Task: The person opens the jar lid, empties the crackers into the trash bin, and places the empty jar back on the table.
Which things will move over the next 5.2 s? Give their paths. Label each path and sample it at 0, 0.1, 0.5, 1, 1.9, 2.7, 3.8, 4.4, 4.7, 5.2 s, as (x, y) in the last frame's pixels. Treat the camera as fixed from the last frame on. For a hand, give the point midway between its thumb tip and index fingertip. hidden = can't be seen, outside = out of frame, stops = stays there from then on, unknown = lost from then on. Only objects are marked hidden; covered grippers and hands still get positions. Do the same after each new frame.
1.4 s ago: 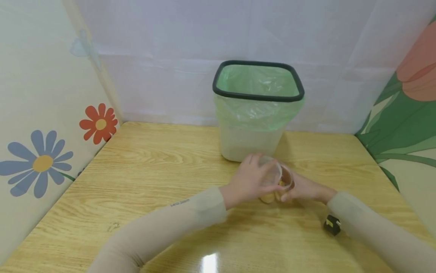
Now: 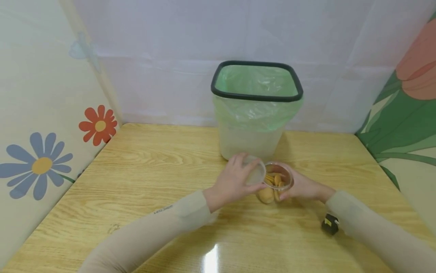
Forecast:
round translucent plastic lid: (251, 171) (251, 171) (247, 170) (240, 168) (235, 170) (229, 174) (226, 176) (225, 179) (223, 180) (221, 183)
left hand: (255, 173) (255, 173) (250, 173) (244, 171) (238, 171) (231, 174) (227, 178) (227, 181) (225, 182) (223, 184)

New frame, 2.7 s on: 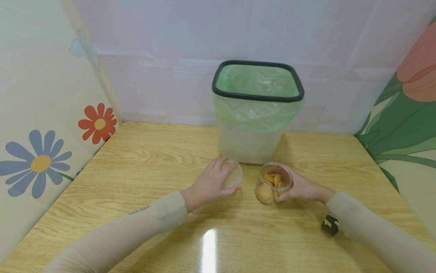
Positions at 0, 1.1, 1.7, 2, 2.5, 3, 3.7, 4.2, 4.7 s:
round translucent plastic lid: (229, 174) (226, 176) (224, 179) (223, 180) (221, 183) (219, 186) stops
left hand: (231, 174) (227, 178) (226, 181) (224, 182) (223, 184) (222, 186) stops

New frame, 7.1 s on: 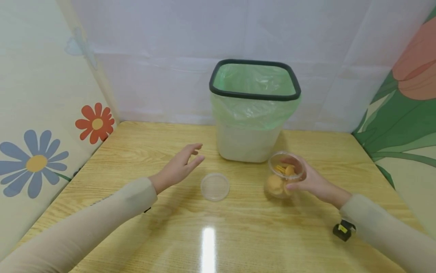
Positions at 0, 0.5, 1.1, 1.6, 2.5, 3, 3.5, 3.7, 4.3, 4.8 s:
clear plastic jar of crackers: (283, 174) (287, 172) (291, 170) (294, 168) (300, 163) (303, 160) (304, 159) (305, 157) (308, 153) (313, 148)
left hand: (196, 150) (194, 147) (192, 144) (192, 142) (189, 134) (189, 131) (189, 129) (189, 128) (185, 118) (188, 102)
right hand: (277, 170) (280, 167) (283, 165) (287, 162) (293, 158) (295, 156) (297, 155) (296, 154) (300, 150) (306, 143)

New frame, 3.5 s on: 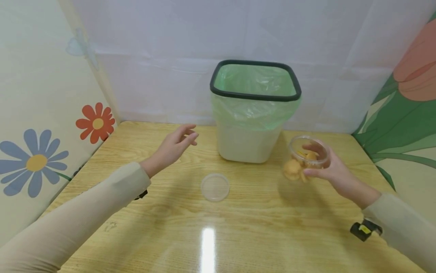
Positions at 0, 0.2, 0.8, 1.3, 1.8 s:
clear plastic jar of crackers: (305, 160) (305, 158) (308, 154) (314, 149) (323, 141)
left hand: (190, 129) (189, 128) (185, 118) (188, 102) (194, 78)
right hand: (297, 155) (297, 154) (300, 150) (306, 144) (318, 136)

